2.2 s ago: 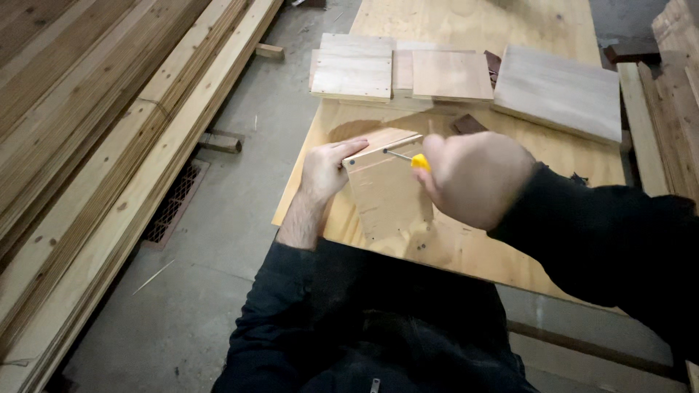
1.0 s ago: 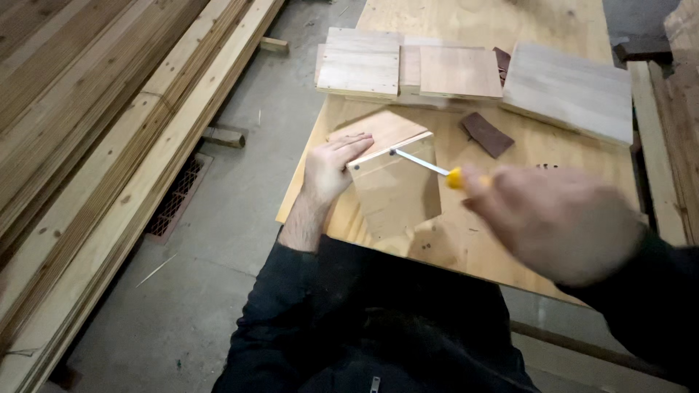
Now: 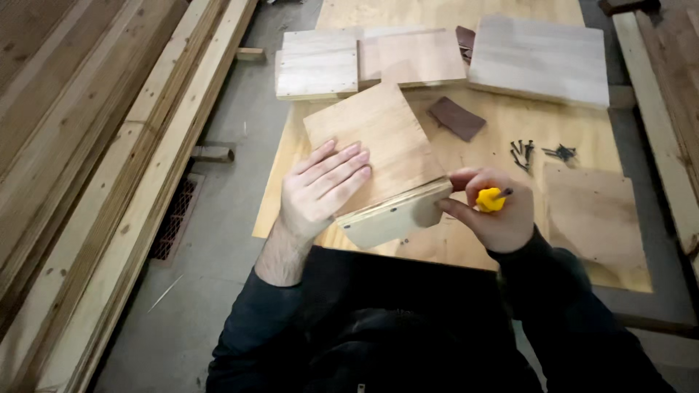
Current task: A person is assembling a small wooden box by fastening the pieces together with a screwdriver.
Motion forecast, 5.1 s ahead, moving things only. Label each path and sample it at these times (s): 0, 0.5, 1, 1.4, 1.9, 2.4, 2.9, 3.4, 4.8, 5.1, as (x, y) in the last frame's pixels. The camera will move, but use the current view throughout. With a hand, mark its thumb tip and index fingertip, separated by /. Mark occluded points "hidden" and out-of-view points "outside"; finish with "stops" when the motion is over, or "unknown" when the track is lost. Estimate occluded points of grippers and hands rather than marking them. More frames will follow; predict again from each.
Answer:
L-shaped plywood box assembly: (379, 169) (391, 160) (390, 161) (389, 160) (388, 160) (379, 169) (382, 161) (368, 161) (356, 202) (371, 169)
yellow-handled screwdriver: (493, 199) (484, 173) (463, 186) (465, 185) (465, 187) (493, 193) (485, 192) (463, 202) (476, 208) (476, 208)
black screw: (394, 207) (401, 187) (393, 180) (394, 181) (394, 182) (360, 155) (378, 157) (380, 178) hidden hidden
left hand: (354, 186)/(375, 173) (361, 160)/(388, 151) (359, 155)/(378, 148) (357, 157)/(378, 149) (354, 159)/(380, 150) (352, 151)/(353, 137) (356, 148)/(361, 136) (342, 160)/(357, 151) (320, 162)/(303, 145) (322, 161)/(322, 160)
right hand: (433, 204)/(470, 209) (434, 193)/(465, 195) (423, 179)/(451, 182) (424, 173)/(454, 183) (425, 175)/(452, 183) (441, 203)/(468, 207) (456, 192)/(479, 197) (465, 217)/(484, 209) (460, 241)/(465, 229) (461, 214)/(475, 204)

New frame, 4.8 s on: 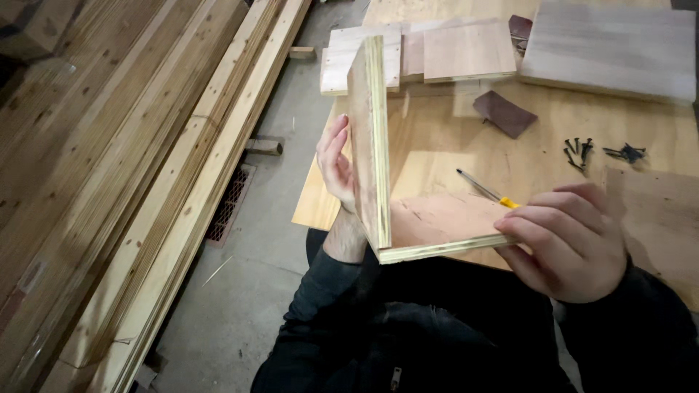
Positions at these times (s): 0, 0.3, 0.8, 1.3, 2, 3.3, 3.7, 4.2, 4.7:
L-shaped plywood box assembly: (391, 191) (409, 160) (413, 147) (415, 150) (410, 148) stops
black screw: hidden hidden (421, 182) (416, 169) stops
left hand: (359, 151)/(343, 134) (361, 151)/(361, 150) (389, 155)/(396, 144) (382, 145)/(393, 139) (386, 147)/(396, 138) (374, 164)/(394, 142) (373, 169)/(393, 143) (373, 165)/(394, 144) (374, 161)/(393, 140)
right hand: (496, 236)/(503, 225) (500, 209)/(517, 199) (547, 170)/(561, 167) (551, 145)/(572, 137) (527, 150)/(529, 139) (466, 168)/(462, 165) (458, 167)/(457, 167) (465, 164)/(461, 157) (514, 200)/(519, 180)

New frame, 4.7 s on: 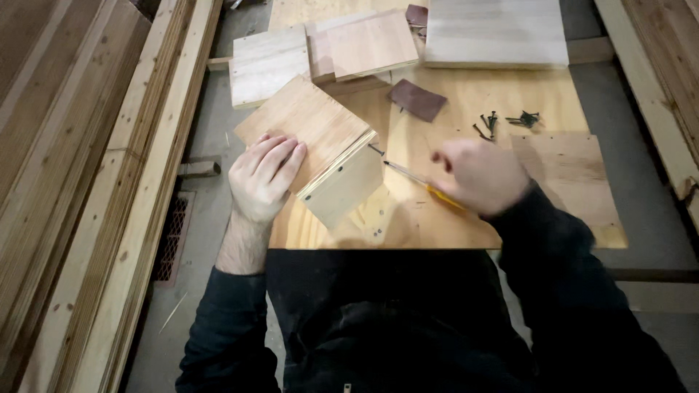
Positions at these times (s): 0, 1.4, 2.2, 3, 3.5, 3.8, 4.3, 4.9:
yellow-handled screwdriver: (433, 189) (442, 177) (459, 166) stops
black screw: (376, 150) (389, 155) (389, 155) (389, 155) (387, 157) (389, 158) (391, 137) (368, 146)
black screw: (340, 168) (334, 163) (337, 173) (331, 165) (328, 163) (326, 162) (331, 166) (336, 170)
left hand: (291, 171)/(306, 146) (292, 165)/(303, 146) (278, 149)/(280, 132) (328, 174)/(291, 161) (332, 175)/(293, 167) (326, 174)/(289, 167) (332, 178)/(293, 170) (337, 181)/(301, 173)
right hand: (436, 181)/(437, 161) (440, 194)/(461, 186) (371, 176)/(376, 159) (393, 141)/(392, 131) (394, 155)/(396, 147) (388, 157)/(387, 151) (385, 130)/(389, 130) (373, 152)/(377, 156)

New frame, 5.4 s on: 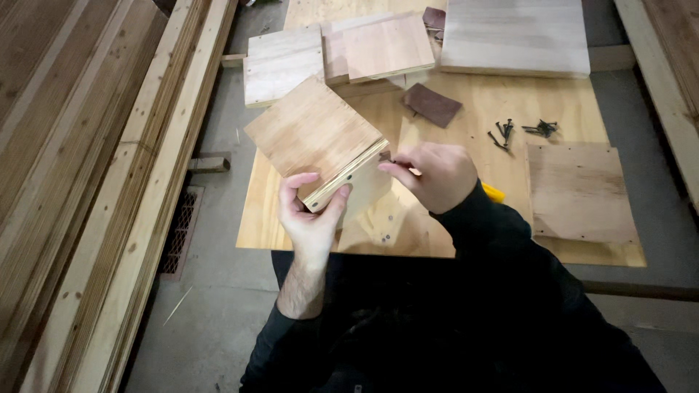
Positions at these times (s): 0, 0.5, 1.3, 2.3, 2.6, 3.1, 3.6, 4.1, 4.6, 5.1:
yellow-handled screwdriver: (487, 190) (487, 190) (487, 190) (469, 177) (472, 210) (461, 219) stops
right hand: (385, 159)/(398, 158) (389, 166)/(393, 161) (388, 159)/(387, 170) (466, 194)/(478, 176) (469, 236)/(484, 201) (459, 244)/(471, 216) (449, 245)/(468, 225) (465, 229)/(479, 210) (460, 219)/(460, 212) (446, 226)/(460, 214)

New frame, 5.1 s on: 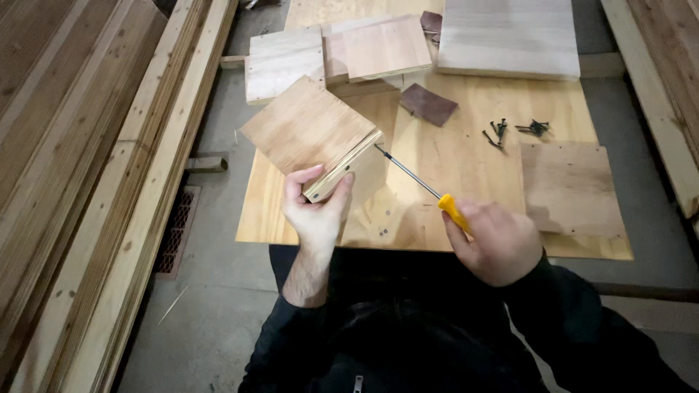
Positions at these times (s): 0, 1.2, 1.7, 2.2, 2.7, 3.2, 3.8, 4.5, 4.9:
right hand: (438, 217)/(451, 205) (446, 219)/(462, 193) (448, 207)/(453, 204) (461, 227)/(453, 197) (454, 209)/(463, 196) (446, 205)/(454, 198) (443, 221)/(452, 197) (456, 205)/(465, 193) (452, 207)/(459, 203)

